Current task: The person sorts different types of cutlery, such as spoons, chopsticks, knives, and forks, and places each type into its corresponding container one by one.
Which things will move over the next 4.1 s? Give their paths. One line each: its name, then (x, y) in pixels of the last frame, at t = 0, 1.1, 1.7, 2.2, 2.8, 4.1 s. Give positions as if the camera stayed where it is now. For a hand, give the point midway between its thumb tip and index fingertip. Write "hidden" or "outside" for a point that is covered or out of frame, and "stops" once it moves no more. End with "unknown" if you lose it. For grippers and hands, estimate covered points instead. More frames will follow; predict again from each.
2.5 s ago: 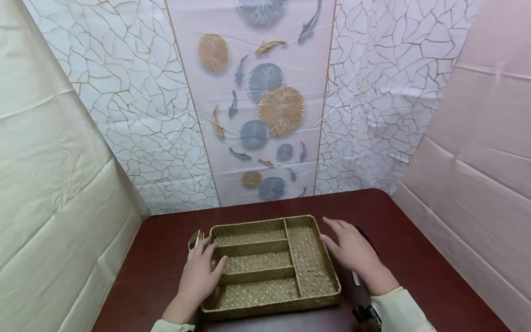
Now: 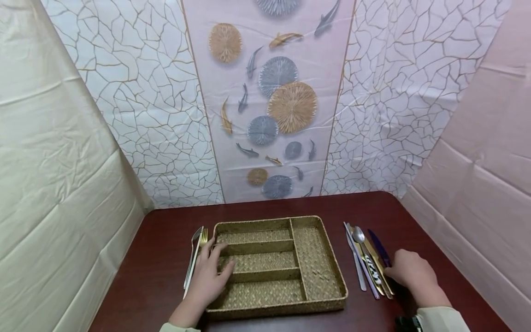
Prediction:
purple knife: (385, 257) (370, 249) (338, 251) (318, 256) (306, 261) (304, 263)
right hand: (394, 270) (375, 258) (348, 257) (327, 261) (314, 264) (312, 263)

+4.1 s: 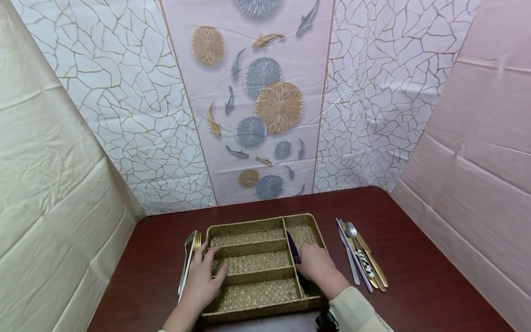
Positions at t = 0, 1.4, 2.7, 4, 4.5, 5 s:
gold knife: (372, 258) hidden (368, 252) (373, 252) (374, 253) (370, 244)
right hand: (306, 261) (345, 243) (374, 256) (380, 259) (378, 260) (376, 252)

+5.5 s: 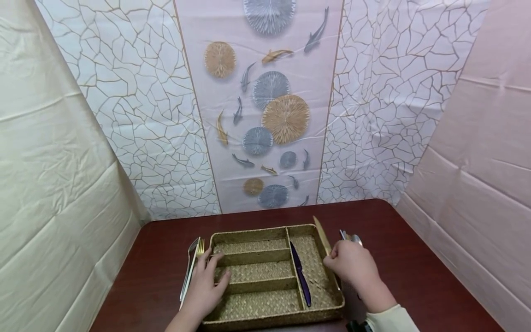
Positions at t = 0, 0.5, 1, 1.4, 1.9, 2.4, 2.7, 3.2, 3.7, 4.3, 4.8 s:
gold knife: (329, 251) (312, 262) (306, 269) (306, 270) (304, 268) (306, 270) stops
right hand: (341, 260) (324, 266) (316, 271) (315, 269) (315, 269) (314, 267) (315, 269) (320, 262) (348, 255) (365, 263) (368, 268)

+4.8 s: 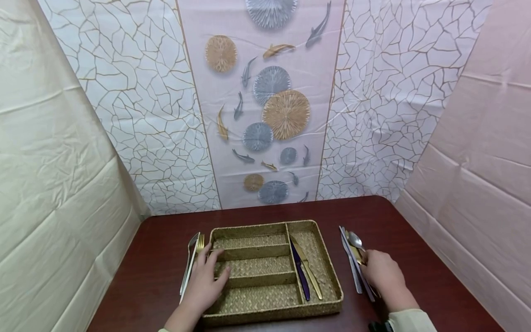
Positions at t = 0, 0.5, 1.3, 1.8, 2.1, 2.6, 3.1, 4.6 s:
gold knife: (359, 258) (361, 262) (361, 263) (359, 262) (355, 257) (347, 251) (329, 251) (309, 262)
right hand: (367, 264) (369, 271) (370, 272) (369, 271) (364, 267) (357, 261) (340, 259) (323, 264)

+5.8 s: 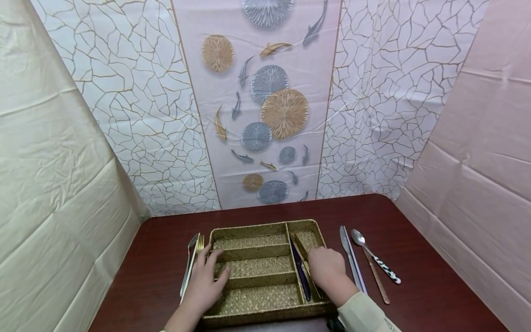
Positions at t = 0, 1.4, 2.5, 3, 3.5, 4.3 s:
copper knife: (373, 269) (373, 269) (371, 264) (368, 264) (362, 261) (357, 252)
right hand: (320, 262) (378, 259) (381, 271) (377, 271) (371, 268) (367, 261)

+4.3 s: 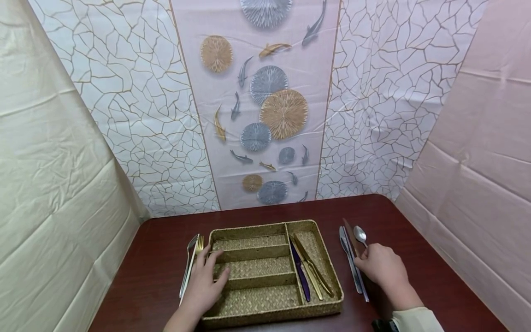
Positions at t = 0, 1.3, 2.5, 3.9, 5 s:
copper knife: (357, 253) (320, 258) (310, 257) stops
right hand: (367, 261) (334, 264) (321, 261) stops

